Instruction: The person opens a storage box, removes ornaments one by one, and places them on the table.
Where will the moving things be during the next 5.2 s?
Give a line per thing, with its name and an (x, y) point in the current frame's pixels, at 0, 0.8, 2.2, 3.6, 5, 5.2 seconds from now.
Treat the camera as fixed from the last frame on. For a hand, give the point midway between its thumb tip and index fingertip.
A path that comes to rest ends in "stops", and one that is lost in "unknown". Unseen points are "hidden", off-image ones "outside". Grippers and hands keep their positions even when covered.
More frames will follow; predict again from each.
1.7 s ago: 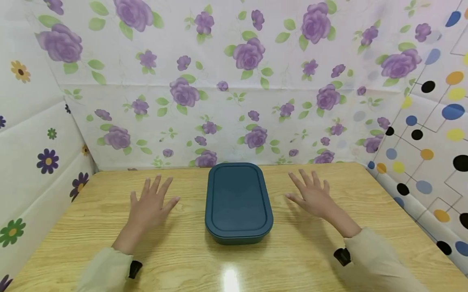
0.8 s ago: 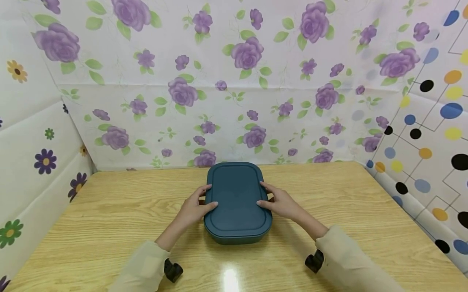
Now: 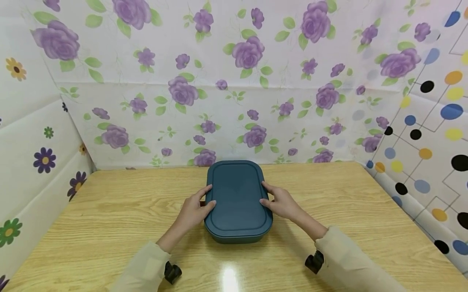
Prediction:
dark teal box lid: (238, 198) (237, 199) (170, 206) (155, 217) stops
left hand: (213, 192) (211, 192) (144, 197) (132, 211) (190, 194) (200, 193)
right hand: (257, 189) (258, 191) (198, 200) unknown

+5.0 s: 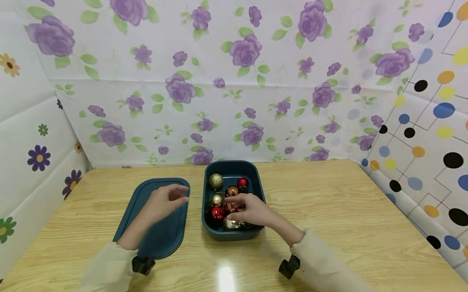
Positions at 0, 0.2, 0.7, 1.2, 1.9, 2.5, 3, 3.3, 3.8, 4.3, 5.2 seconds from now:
large shiny pale gold bauble: (232, 222) (232, 222) (230, 222) (230, 222) (240, 205) (274, 180) (286, 177) (286, 176) (284, 178) (284, 179) (320, 214)
left hand: (187, 192) (198, 191) (207, 191) stops
right hand: (223, 206) (226, 210) (228, 219) (228, 221) (238, 200) (273, 176) (284, 174) (285, 173) (284, 174) (284, 171) (251, 179)

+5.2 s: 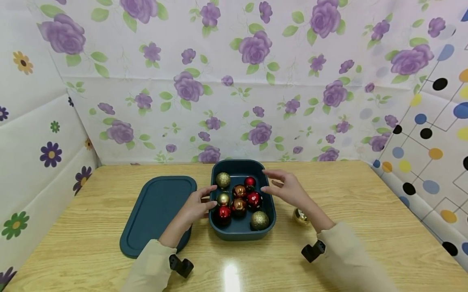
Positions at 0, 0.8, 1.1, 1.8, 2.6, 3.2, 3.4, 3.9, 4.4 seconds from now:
plain shiny red bauble: (224, 213) (224, 213) (224, 212) (225, 213) (237, 198) (280, 175) (287, 176) (288, 183) (288, 182)
right hand: (259, 179) (217, 208) (215, 210) (217, 211) (234, 196) (278, 172) (285, 172) (286, 177) (287, 178)

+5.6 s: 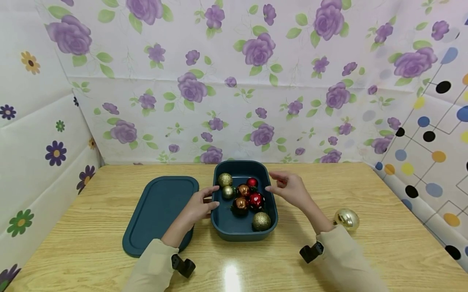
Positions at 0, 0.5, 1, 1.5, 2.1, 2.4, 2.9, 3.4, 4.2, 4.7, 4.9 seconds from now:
shiny copper bauble: (241, 205) (241, 205) (239, 205) (240, 205) (239, 205) (239, 203) (260, 187) (286, 187) (286, 195) stops
right hand: (264, 180) (242, 193) (234, 200) (233, 203) (233, 203) (235, 200) (259, 186) (285, 185) (284, 191) stops

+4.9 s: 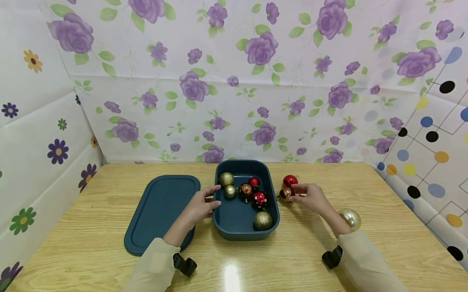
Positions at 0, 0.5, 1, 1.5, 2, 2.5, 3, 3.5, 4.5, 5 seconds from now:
red bauble with white dots: (260, 199) (260, 199) (260, 199) (260, 199) (259, 198) (258, 197) (258, 196) (267, 189) (304, 185) (302, 191)
right hand: (286, 190) (288, 188) (281, 186) (257, 188) (251, 195) (252, 197) (252, 196) (261, 188) (299, 181) (299, 185)

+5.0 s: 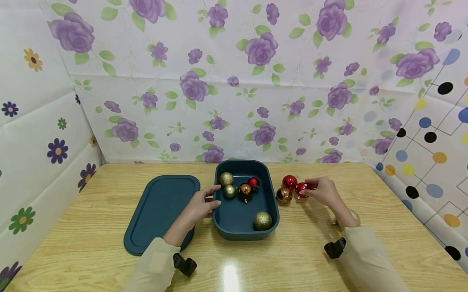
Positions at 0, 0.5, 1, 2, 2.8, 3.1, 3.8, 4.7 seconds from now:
right hand: (298, 185) (298, 186) (299, 186) (290, 182) (245, 185) (241, 187) (240, 187) (251, 183)

